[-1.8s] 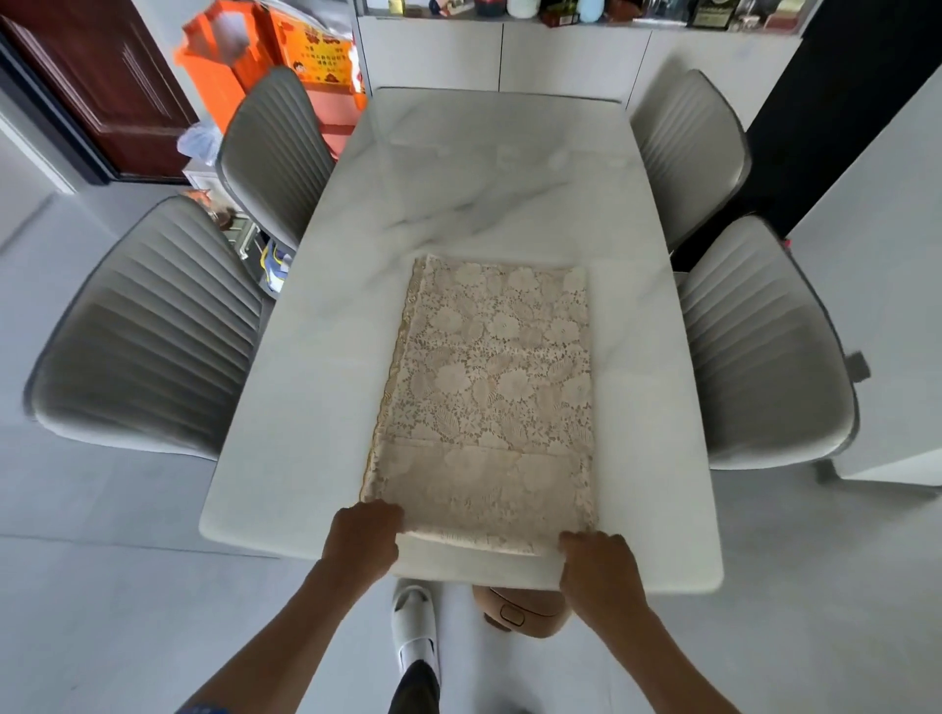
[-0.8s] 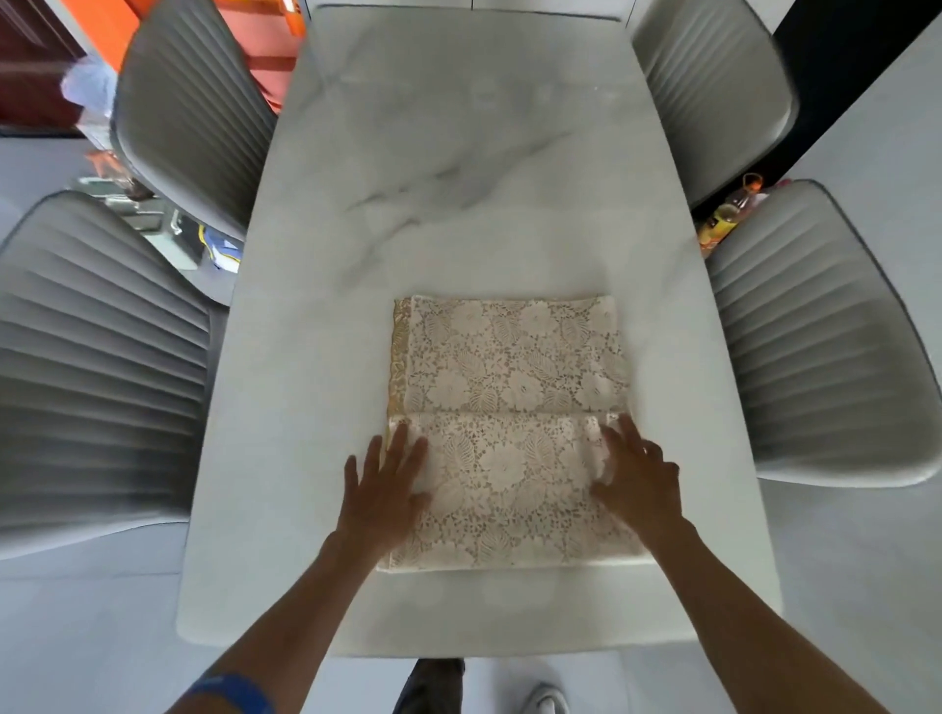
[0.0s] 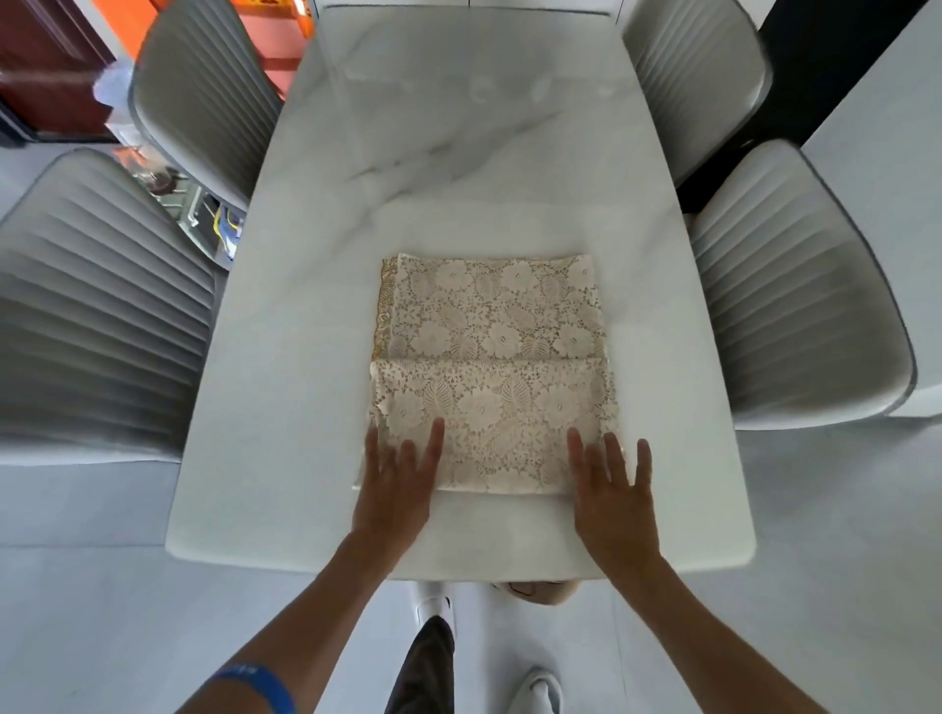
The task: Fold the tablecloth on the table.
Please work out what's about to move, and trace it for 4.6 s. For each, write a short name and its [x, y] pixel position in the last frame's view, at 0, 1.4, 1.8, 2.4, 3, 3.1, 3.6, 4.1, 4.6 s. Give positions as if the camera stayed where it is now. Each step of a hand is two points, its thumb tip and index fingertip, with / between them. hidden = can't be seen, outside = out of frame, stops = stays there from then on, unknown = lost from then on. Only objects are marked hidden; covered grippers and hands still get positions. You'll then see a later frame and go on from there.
beige lace tablecloth: [492, 374] [489, 402] [493, 395] [477, 424] [496, 337] [518, 273] [545, 168] [500, 339] [499, 349]
left hand: [399, 492]/[429, 424] [445, 416]/[431, 362] [391, 416]/[372, 398] [399, 480]/[394, 412] [518, 234]/[546, 167] [504, 164]/[505, 156] [442, 317]/[472, 293] [466, 387]/[450, 365] [464, 386]/[449, 386]
right hand: [601, 491]/[585, 437] [573, 392]/[607, 383] [588, 371]/[597, 362] [559, 404]/[586, 376] [551, 254]/[544, 214] [584, 229]/[571, 197] [612, 325]/[576, 274] [551, 422]/[537, 388] [529, 414]/[526, 366]

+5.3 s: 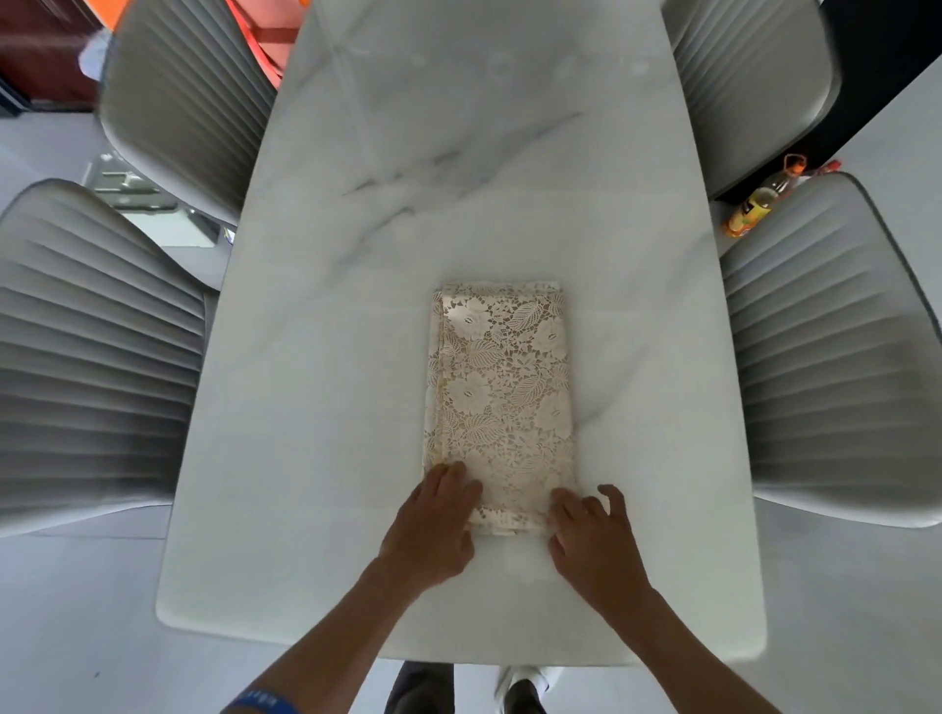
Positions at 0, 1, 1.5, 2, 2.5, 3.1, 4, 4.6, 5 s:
beige lace tablecloth: [500, 405] [504, 432] [504, 423] [507, 422] [516, 460] [513, 437] [498, 423] [499, 418] [509, 419]
left hand: [464, 534]/[471, 489] [450, 484]/[453, 491] [452, 447]/[437, 462] [455, 505]/[479, 445] [458, 501]/[456, 458] [447, 443]/[448, 447] [444, 403]/[442, 433] [472, 393]/[463, 376] [505, 422]/[496, 381]
right hand: [567, 527]/[565, 522] [561, 463]/[569, 484] [574, 511]/[550, 460] [566, 517]/[552, 459] [582, 460]/[575, 458] [580, 405]/[590, 425] [530, 406]/[531, 377] [518, 412]/[532, 374] [517, 406]/[534, 368]

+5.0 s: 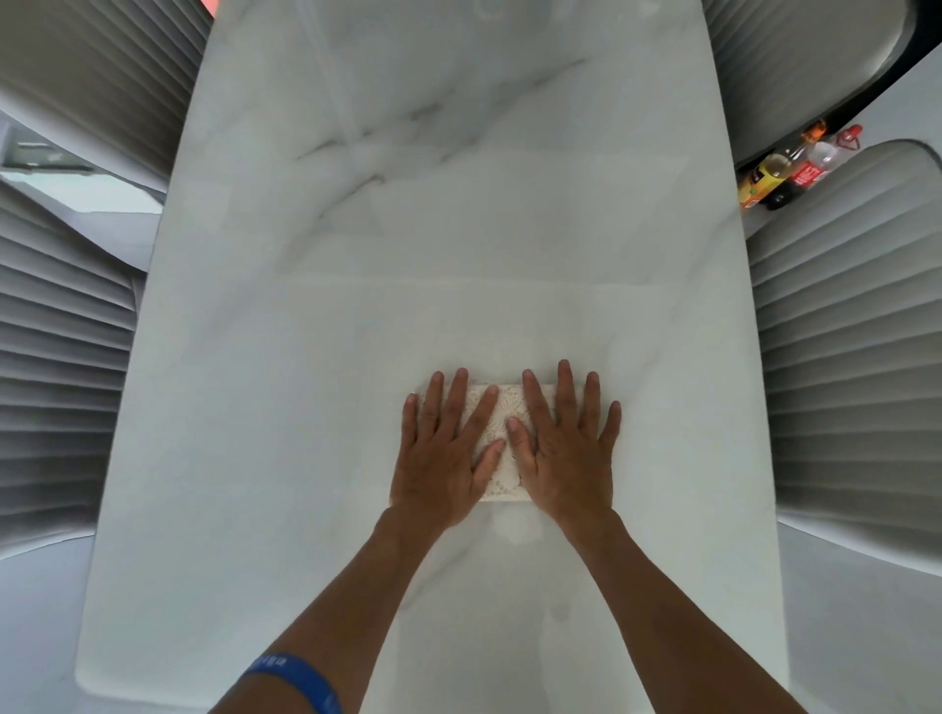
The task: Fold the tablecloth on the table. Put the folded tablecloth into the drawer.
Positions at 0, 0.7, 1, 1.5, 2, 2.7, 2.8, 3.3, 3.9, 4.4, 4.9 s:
beige lace tablecloth: [500, 439] [511, 466] [483, 502] outside hidden hidden hidden hidden hidden hidden hidden
left hand: [496, 443]/[485, 391] [497, 482]/[439, 416] [494, 571]/[383, 437] outside unknown
right hand: [511, 424]/[531, 376] [530, 469]/[581, 409] [495, 535]/[571, 422] outside unknown

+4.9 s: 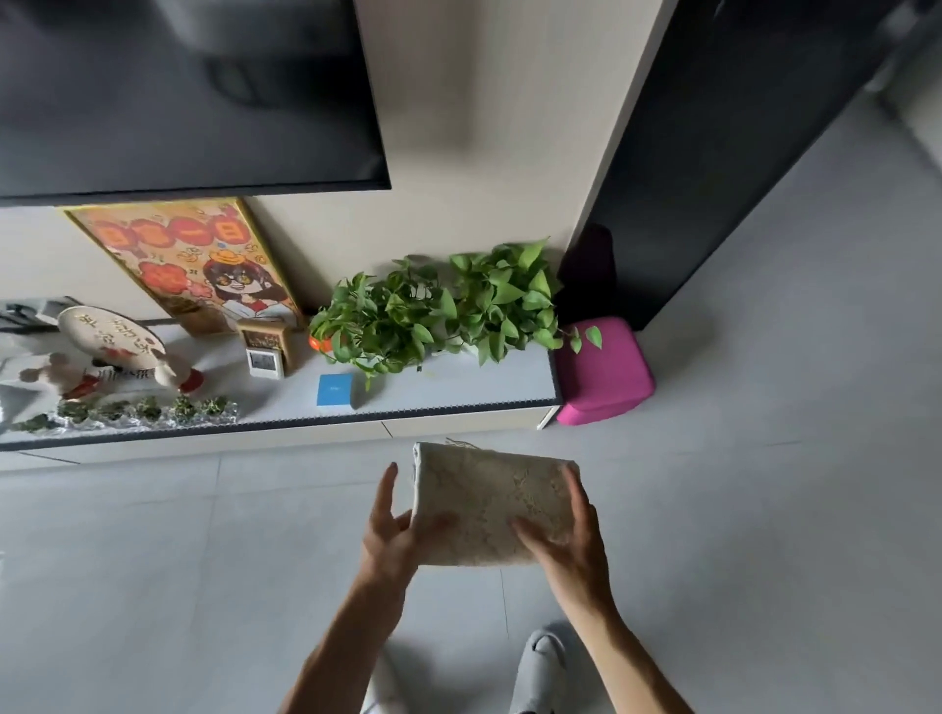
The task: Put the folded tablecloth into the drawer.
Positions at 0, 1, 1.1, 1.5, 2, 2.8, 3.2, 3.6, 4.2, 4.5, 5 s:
beige lace tablecloth: [492, 504] [418, 497] [416, 500] [424, 495] [435, 493] [424, 465] [440, 455] [459, 459] [464, 450] [466, 454] [464, 463]
grey cabinet drawer: [465, 423] [465, 423] [465, 423] [471, 416] [477, 453] [477, 487] stops
left hand: [454, 527]/[428, 468] [409, 488]/[408, 476] [409, 495]/[411, 477] [417, 493]/[421, 480] [425, 480]/[428, 461] [401, 458]/[400, 445] [416, 460]/[414, 441] [423, 460]/[427, 460] [435, 450]/[432, 439] [438, 455]/[433, 449] [434, 470]/[447, 469]
right hand: [512, 517]/[562, 461] [476, 451]/[474, 441] [477, 442]/[472, 434] [500, 430]/[477, 425] [487, 472]/[483, 466] [494, 481]/[488, 484] [491, 457]/[471, 461] [485, 459]/[484, 437] [485, 443]/[496, 429] [495, 451]/[495, 437] [476, 470]/[477, 466]

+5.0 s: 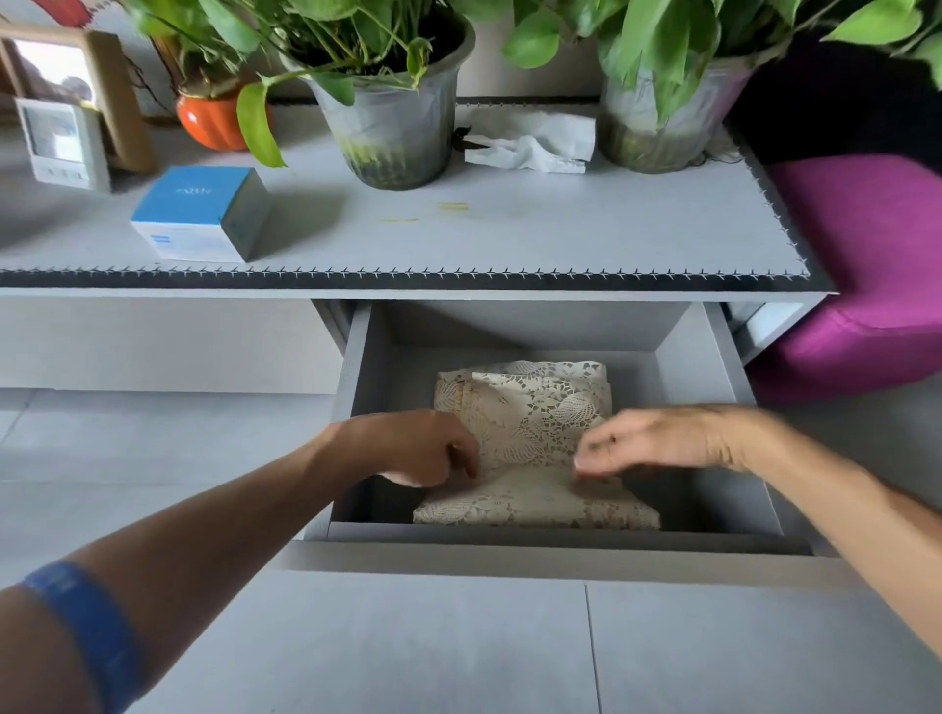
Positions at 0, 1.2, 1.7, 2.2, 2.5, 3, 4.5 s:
beige lace tablecloth: [527, 446] [515, 444] [528, 413] [525, 407] [527, 421] [526, 429] hidden
left hand: [444, 460]/[480, 464] [447, 460]/[476, 416] [476, 392]/[449, 380] [461, 376]/[444, 352] [452, 385]/[485, 368] [534, 442]/[517, 402] [409, 371]/[406, 324]
right hand: [567, 465]/[565, 456] [579, 478]/[576, 479] [567, 372]/[567, 354] [581, 374]/[599, 350] [591, 390]/[585, 379] [538, 434]/[525, 385] [672, 327]/[671, 322]

